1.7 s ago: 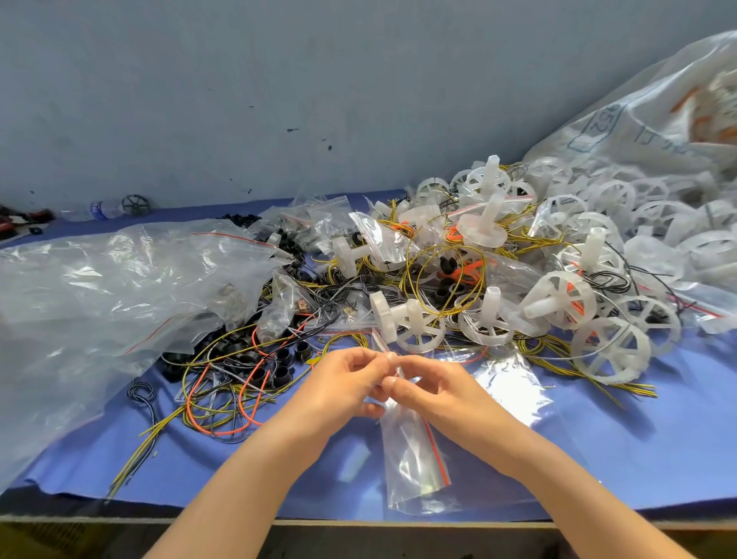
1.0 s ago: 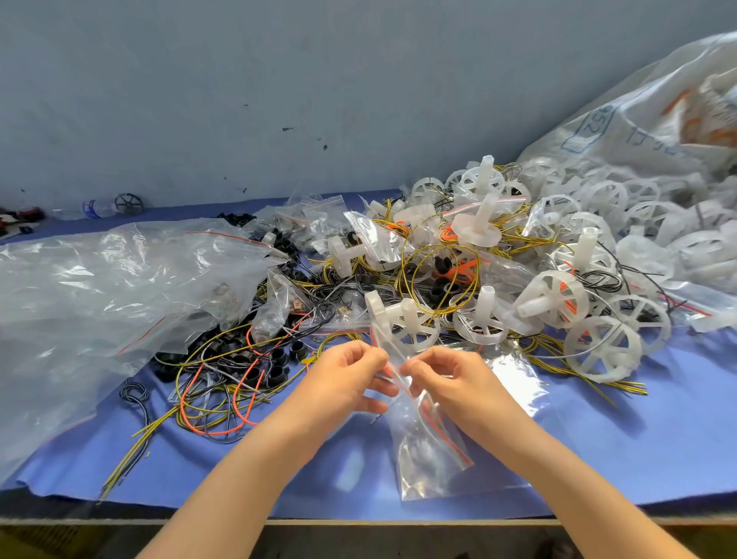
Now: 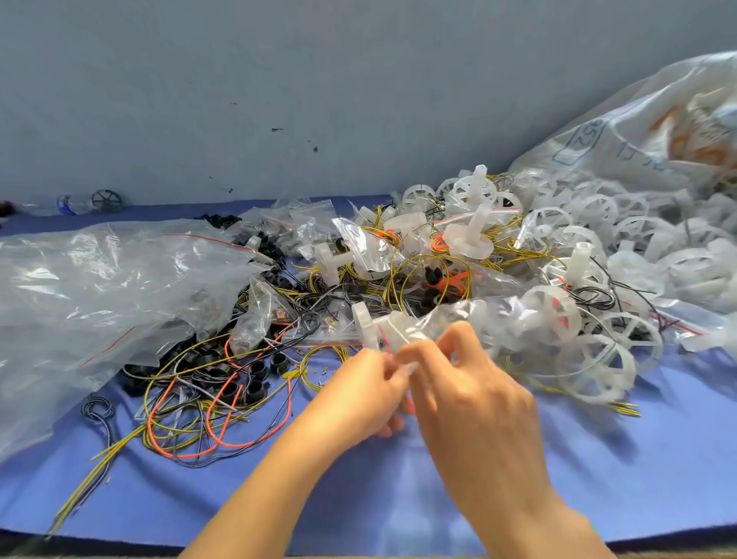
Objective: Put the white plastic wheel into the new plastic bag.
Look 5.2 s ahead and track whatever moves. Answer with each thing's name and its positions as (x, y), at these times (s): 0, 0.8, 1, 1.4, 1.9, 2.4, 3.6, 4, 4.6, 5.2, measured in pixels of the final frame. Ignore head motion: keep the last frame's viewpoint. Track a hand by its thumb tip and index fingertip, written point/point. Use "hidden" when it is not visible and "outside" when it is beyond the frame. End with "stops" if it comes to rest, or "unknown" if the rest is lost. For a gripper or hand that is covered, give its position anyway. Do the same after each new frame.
clear zip bag with red seal: (466, 328) (436, 393) (437, 393) (428, 407) (443, 400) (422, 418) (467, 323) (509, 369) (440, 433) (470, 442)
white plastic wheel: (366, 324) (366, 324) (366, 324) (366, 324) (369, 315) (386, 333) hidden hidden (557, 395) (557, 395)
left hand: (398, 380)/(412, 396) (375, 372)/(377, 388) (390, 359)/(391, 371) (392, 351)/(418, 360) (363, 326)/(350, 320) (373, 314)/(406, 315) unknown
right hand: (411, 394)/(402, 368) (476, 347)/(457, 351) (456, 342)/(446, 347) (413, 362)/(424, 322) (433, 361)/(453, 309) (414, 352)/(401, 357) (358, 335)/(350, 291) (361, 337)/(341, 300) (398, 343)/(368, 331) (434, 354)/(435, 364)

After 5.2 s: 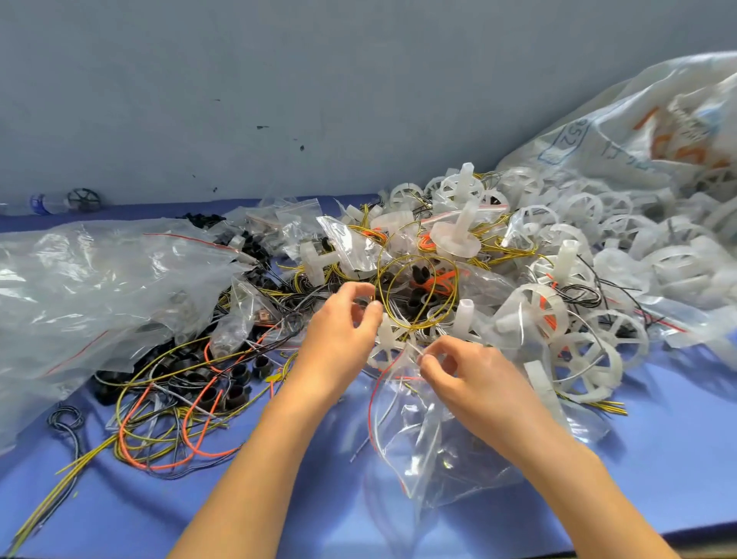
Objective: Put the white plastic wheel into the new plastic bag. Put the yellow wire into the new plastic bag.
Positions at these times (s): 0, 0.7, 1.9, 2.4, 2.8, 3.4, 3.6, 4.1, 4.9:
clear zip bag with red seal: (461, 444) (461, 431) (497, 399) (429, 429) (429, 389) stops
white plastic wheel: (386, 343) (335, 321) hidden (447, 426) stops
coiled yellow wire: hidden hidden hidden hidden (358, 231) (358, 231) (358, 231) (361, 240) (299, 204)
coiled orange wire: (374, 235) (374, 235) (374, 235) (374, 235) (374, 235) (374, 235) (374, 235) (374, 235) (352, 221)
small clear bag of parts: (350, 246) (350, 246) (350, 246) (350, 246) (350, 246) (347, 240) (349, 241) (356, 262) (356, 262)
left hand: (377, 301)/(379, 296) (312, 312)/(340, 330) (392, 391)/(419, 396) (322, 364)/(323, 386) (347, 301)/(353, 304) (341, 269)/(340, 259) (336, 257)/(350, 257) (348, 230)/(353, 238) (261, 176)/(278, 185)
right hand: (423, 355)/(424, 366) (415, 321)/(402, 311) (360, 319)/(357, 314) (355, 321)/(344, 307) (375, 298)/(363, 285) (421, 280)/(410, 259) (423, 278)/(411, 257) (422, 276)/(411, 256) (414, 260)/(399, 243)

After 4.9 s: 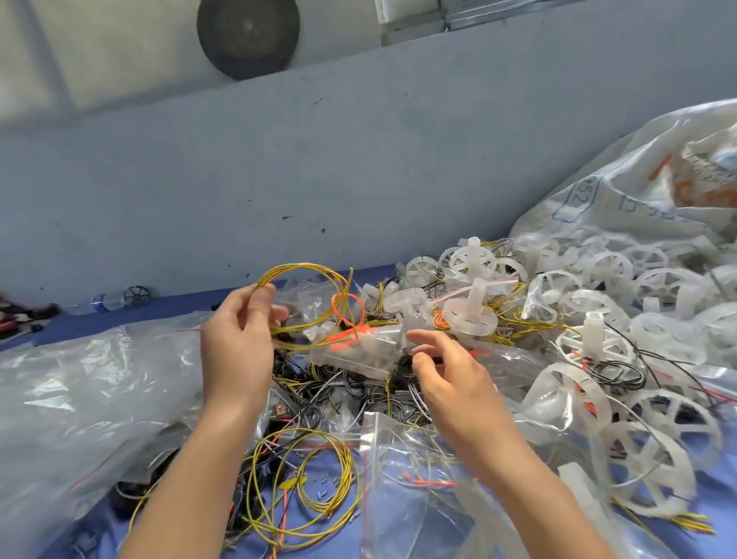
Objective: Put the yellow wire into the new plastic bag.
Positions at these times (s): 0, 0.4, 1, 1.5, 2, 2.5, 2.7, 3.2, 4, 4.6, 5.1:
coiled yellow wire: (302, 302) (304, 364) (302, 361) (307, 373) (290, 366) (304, 364) (300, 365) (315, 376) (316, 358) (325, 387) (328, 388)
coiled orange wire: (348, 319) (330, 472) (313, 474) (316, 483) (316, 477) stops
left hand: (262, 284)/(278, 290) (262, 342)/(276, 343) (265, 354)/(280, 350) (267, 359)/(283, 357) (246, 354)/(263, 349) (259, 335)/(274, 336) (254, 335)/(272, 334) (268, 335)/(274, 316) (301, 374)/(325, 385) (295, 381)/(313, 388) (299, 389)/(327, 383)
right hand: (419, 349)/(403, 332) (373, 376)/(356, 347) (319, 405)/(301, 383) (328, 396)/(316, 415) (356, 347)/(344, 343) (332, 364)/(321, 377) (335, 369)/(313, 374) (342, 358)/(323, 372) (339, 363)/(314, 371) (330, 356)/(308, 377) (358, 346)/(324, 363)

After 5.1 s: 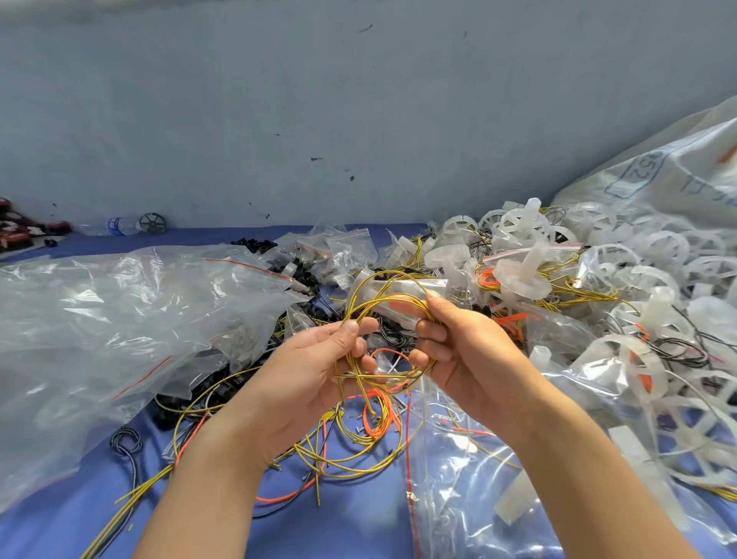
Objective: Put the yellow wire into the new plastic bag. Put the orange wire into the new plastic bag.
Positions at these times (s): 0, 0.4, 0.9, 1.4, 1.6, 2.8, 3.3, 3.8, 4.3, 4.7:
clear zip bag with red seal: (489, 467) (489, 467) (500, 495) (509, 482) (508, 485) (546, 449) (573, 438) (516, 472) (506, 478) (505, 473)
coiled yellow wire: (389, 330) (345, 336) (350, 481) (375, 450) (384, 451) hidden hidden (567, 435) stops
coiled orange wire: (380, 411) (380, 411) (380, 411) (380, 411) (380, 411) (380, 411) (380, 411) (380, 411) (387, 401) (384, 393)
left hand: (362, 327)/(386, 325) (322, 326)/(339, 340) (339, 414)/(353, 439) (360, 395)/(367, 419) (372, 390)/(381, 413) unknown
right hand: (423, 291)/(388, 304) (411, 304)/(389, 312) (432, 393)/(402, 409) (434, 370)/(417, 379) (429, 379)/(408, 388) (415, 378)/(394, 386) (414, 393)/(393, 404) (431, 370)/(415, 382) (436, 378)/(409, 393) (440, 374)/(406, 384)

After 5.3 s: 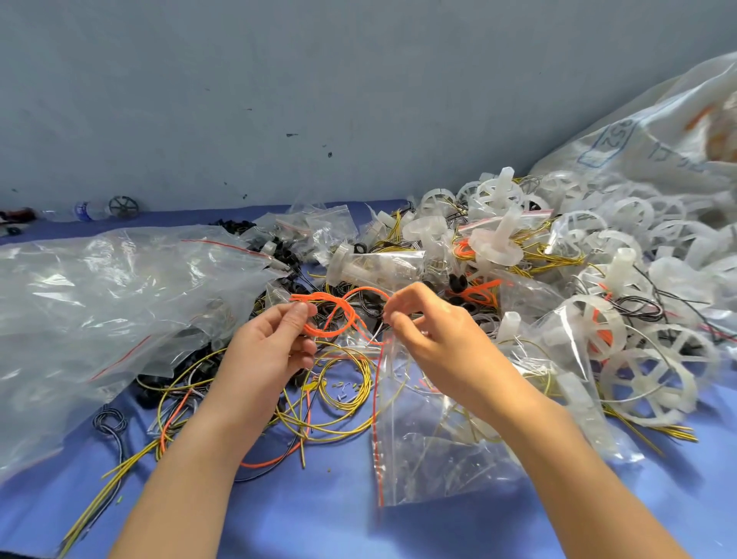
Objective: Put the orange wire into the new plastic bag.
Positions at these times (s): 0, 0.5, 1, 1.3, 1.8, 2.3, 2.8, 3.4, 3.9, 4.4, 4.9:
clear zip bag with red seal: (472, 426) (467, 428) (467, 428) (467, 428) (467, 428) (467, 428) (467, 428) (476, 426) (494, 401) (484, 419) (464, 409)
coiled orange wire: (328, 315) (346, 288) (352, 292) (372, 304) (382, 304) (376, 314) (373, 321) (381, 398) (434, 386) (500, 372) (500, 372)
left hand: (305, 305)/(318, 312) (322, 294)/(332, 289) (325, 295)/(340, 299) (348, 298)/(362, 301) (353, 304)/(355, 286) (346, 296)/(359, 304) (342, 310)/(358, 315) (347, 371)/(359, 383) (448, 368)/(451, 365) (459, 372)/(476, 364) (310, 331)/(326, 315)
right hand: (391, 316)/(384, 315) (370, 305)/(359, 295) (383, 309)/(364, 284) (372, 297)/(371, 273) (384, 295)/(371, 280) (378, 305)/(368, 287) (390, 298)/(377, 285) (388, 336)/(372, 326) (377, 331)/(346, 322) (405, 303)/(377, 286) (451, 276)/(418, 253)

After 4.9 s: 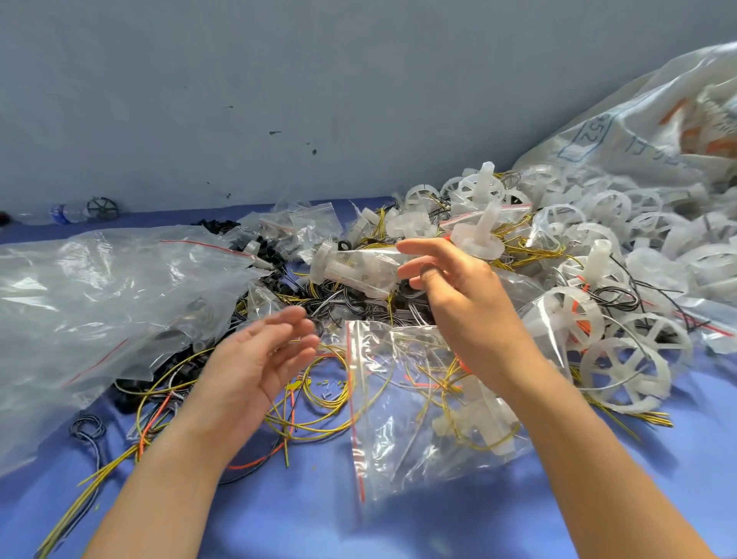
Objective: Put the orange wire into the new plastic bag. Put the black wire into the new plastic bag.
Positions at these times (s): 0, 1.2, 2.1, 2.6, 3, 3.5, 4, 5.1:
clear zip bag with red seal: (443, 403) (465, 413) (441, 412) (441, 412) (441, 412) (441, 412) (441, 412) (483, 397)
coiled black wire: (336, 307) (354, 313) (334, 248) (395, 229) (392, 203) (411, 233) (332, 271) hidden
left hand: (290, 330)/(306, 313) (349, 311)/(361, 300) (346, 250)/(356, 237) (359, 232)/(368, 240) (384, 226)/(410, 237) (388, 275)/(407, 238) (305, 304)/(320, 329) (408, 375)/(423, 373)
right hand: (429, 271)/(396, 248) (352, 369)/(354, 382) (373, 257)/(368, 236) (438, 237)/(419, 245) (393, 240)/(374, 236) (399, 247)/(386, 263) (476, 215)/(462, 216) (350, 340)/(332, 339)

